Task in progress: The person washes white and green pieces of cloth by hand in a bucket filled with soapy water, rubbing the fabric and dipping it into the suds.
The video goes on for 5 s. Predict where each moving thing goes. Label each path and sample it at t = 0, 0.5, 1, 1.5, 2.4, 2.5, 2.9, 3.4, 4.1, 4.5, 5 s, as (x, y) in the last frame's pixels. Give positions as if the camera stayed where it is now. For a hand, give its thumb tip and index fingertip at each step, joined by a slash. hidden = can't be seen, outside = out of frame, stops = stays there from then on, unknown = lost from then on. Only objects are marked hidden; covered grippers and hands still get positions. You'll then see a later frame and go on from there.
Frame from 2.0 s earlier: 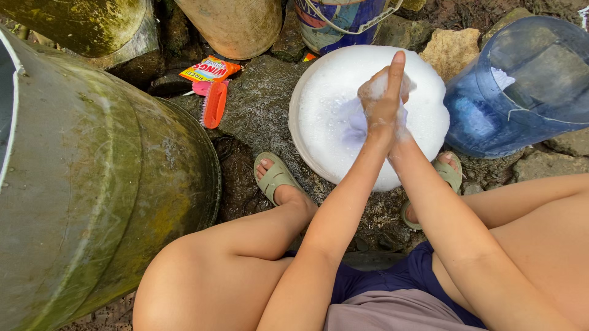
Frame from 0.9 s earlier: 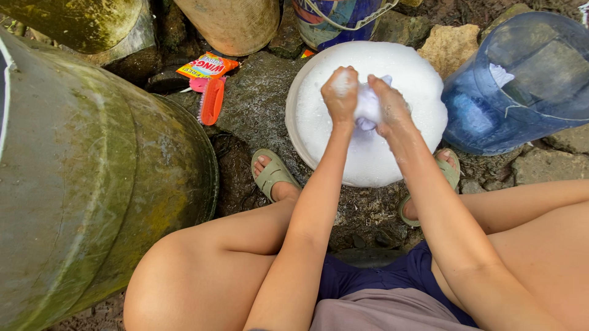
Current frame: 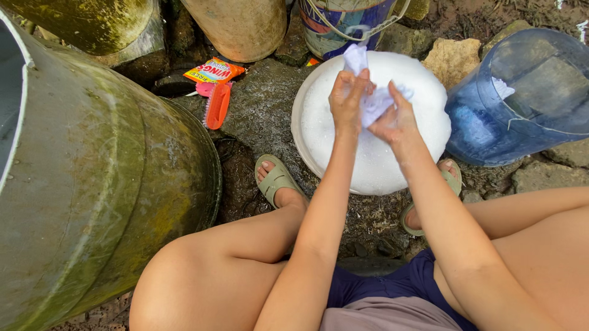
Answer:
white cloth: (370, 95) (372, 107) (372, 100) (371, 117) (391, 106) (382, 102) (369, 100) (378, 95) (365, 110) (376, 107) (359, 98)
left hand: (362, 80)/(355, 75) (347, 102)/(333, 75) (356, 107)/(351, 93) (367, 78)/(373, 88) (393, 107)/(400, 100) (405, 109)/(406, 98) (342, 103)/(338, 94) (353, 102)/(345, 88) (364, 102)/(362, 80) (358, 87)/(362, 81) (360, 93)/(362, 88)
right hand: (392, 82)/(375, 82) (409, 77)/(376, 88) (428, 76)/(399, 74) (372, 102)/(368, 102) (388, 99)/(383, 100) (388, 102)/(380, 99) (404, 81)/(397, 85) (408, 99)/(393, 79) (364, 118)/(375, 97) (389, 86)/(383, 97) (365, 117)/(370, 87)

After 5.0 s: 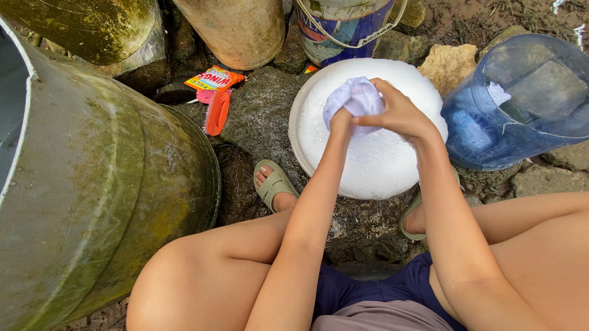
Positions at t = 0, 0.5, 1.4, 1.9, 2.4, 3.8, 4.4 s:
white cloth: (355, 101) (338, 115) (381, 98) (367, 121) (367, 99) (369, 106) (352, 115)
left hand: (357, 96)/(360, 91) (354, 99)/(356, 92) (367, 117)/(350, 85) (426, 102)/(415, 115) (360, 112)/(349, 84) (318, 91)/(313, 100) (365, 104)/(373, 105)
right hand: (359, 119)/(364, 90) (347, 119)/(337, 109) (405, 70)/(399, 73) (390, 100)/(375, 103) (410, 61)/(371, 77) (409, 91)/(394, 89) (352, 132)/(343, 114)

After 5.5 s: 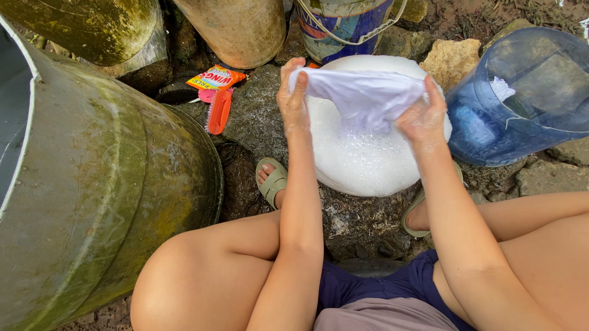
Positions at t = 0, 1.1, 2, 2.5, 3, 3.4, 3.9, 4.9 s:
white cloth: (364, 97) (382, 119) (356, 124) (340, 125) (357, 107) (361, 73) (343, 115) (381, 87)
left hand: (323, 73)/(322, 67) (388, 80)/(387, 95) (357, 100)/(350, 101) (321, 125)/(327, 122) (346, 78)/(359, 79) (329, 103)/(321, 92) (346, 74)/(362, 93) (390, 91)/(370, 75)
right hand: (415, 79)/(396, 88) (375, 91)/(366, 100) (366, 128)/(375, 132) (351, 139)/(349, 132) (347, 112)/(354, 114) (394, 29)/(383, 30) (357, 91)/(350, 94) (380, 88)/(356, 105)

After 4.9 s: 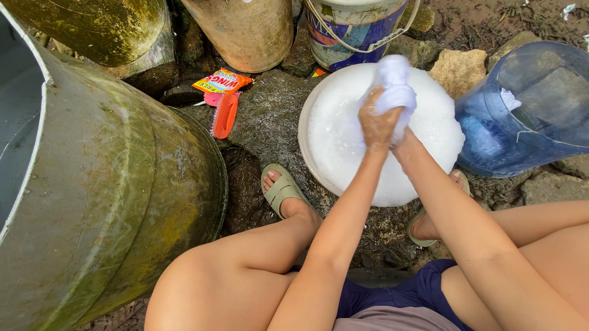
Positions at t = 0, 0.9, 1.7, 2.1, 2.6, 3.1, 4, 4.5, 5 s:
white cloth: (394, 94) (361, 119) (357, 101) (382, 100) (393, 82) (364, 102) (407, 99) (497, 82) (488, 101)
left hand: (405, 99)/(384, 82) (353, 143)/(348, 125) (347, 117)/(339, 107) (373, 99)/(369, 85) (356, 91)/(371, 99) (352, 101)/(347, 100) (413, 101)/(414, 107) (491, 84)/(477, 67) (346, 129)/(345, 121)
right hand: (392, 95)/(366, 111) (366, 140)/(372, 124) (369, 78)/(371, 63) (397, 107)/(381, 101) (370, 97)/(386, 84) (347, 102)/(354, 94) (392, 85)/(385, 94) (519, 80)/(510, 84) (375, 130)/(373, 123)

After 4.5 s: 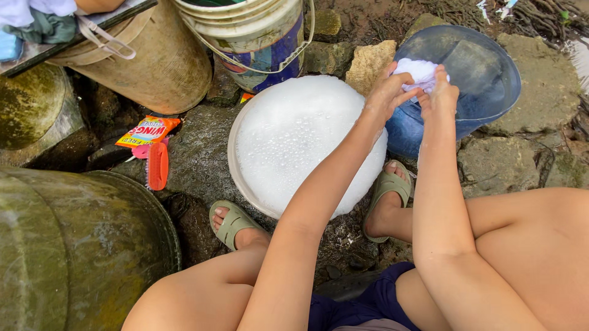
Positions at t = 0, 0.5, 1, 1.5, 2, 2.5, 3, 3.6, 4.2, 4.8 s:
white cloth: (416, 74) (414, 94) hidden hidden hidden hidden hidden hidden hidden hidden
white cloth: hidden hidden hidden (280, 137) (306, 128) (305, 147) (295, 138) (309, 131) (282, 135) (302, 114)
left hand: (409, 81)/(394, 64) (289, 152)/(288, 143) (293, 155)/(294, 151) (261, 137)/(272, 130) (320, 113)/(314, 113) (266, 136)/(273, 136) (274, 116)/(290, 107) (299, 111)/(303, 109) (281, 116)/(283, 118) (266, 140)/(265, 124)
right hand: (437, 67)/(431, 72) (318, 146)/(315, 138) (327, 165)/(329, 165) (270, 98)/(271, 98) (297, 120)/(297, 122) (306, 127)/(301, 114) (294, 137)/(290, 127) (307, 113)/(300, 121) (281, 137)/(294, 128) (329, 73)/(314, 81)

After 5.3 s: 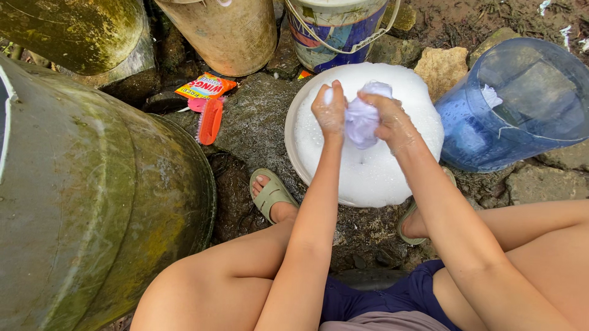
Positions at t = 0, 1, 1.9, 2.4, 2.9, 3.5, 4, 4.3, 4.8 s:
white cloth: (362, 118) (373, 84) (371, 110) (373, 123) (366, 120) (357, 100) (374, 117) (366, 123) (359, 112)
left hand: (339, 84)/(342, 92) (328, 108)/(322, 102) (361, 119)/(349, 99) (401, 100)/(397, 102) (364, 118)/(352, 106) (370, 114)/(361, 86) (405, 102)/(394, 94) (354, 97)/(356, 103) (341, 123)/(343, 110)
right hand: (378, 80)/(360, 98) (452, 47)/(393, 40) (405, 60)/(374, 78) (384, 102)/(370, 100) (390, 97)/(372, 91) (354, 100)/(357, 115) (386, 97)/(366, 106) (372, 98)/(367, 105) (391, 85)/(374, 93)

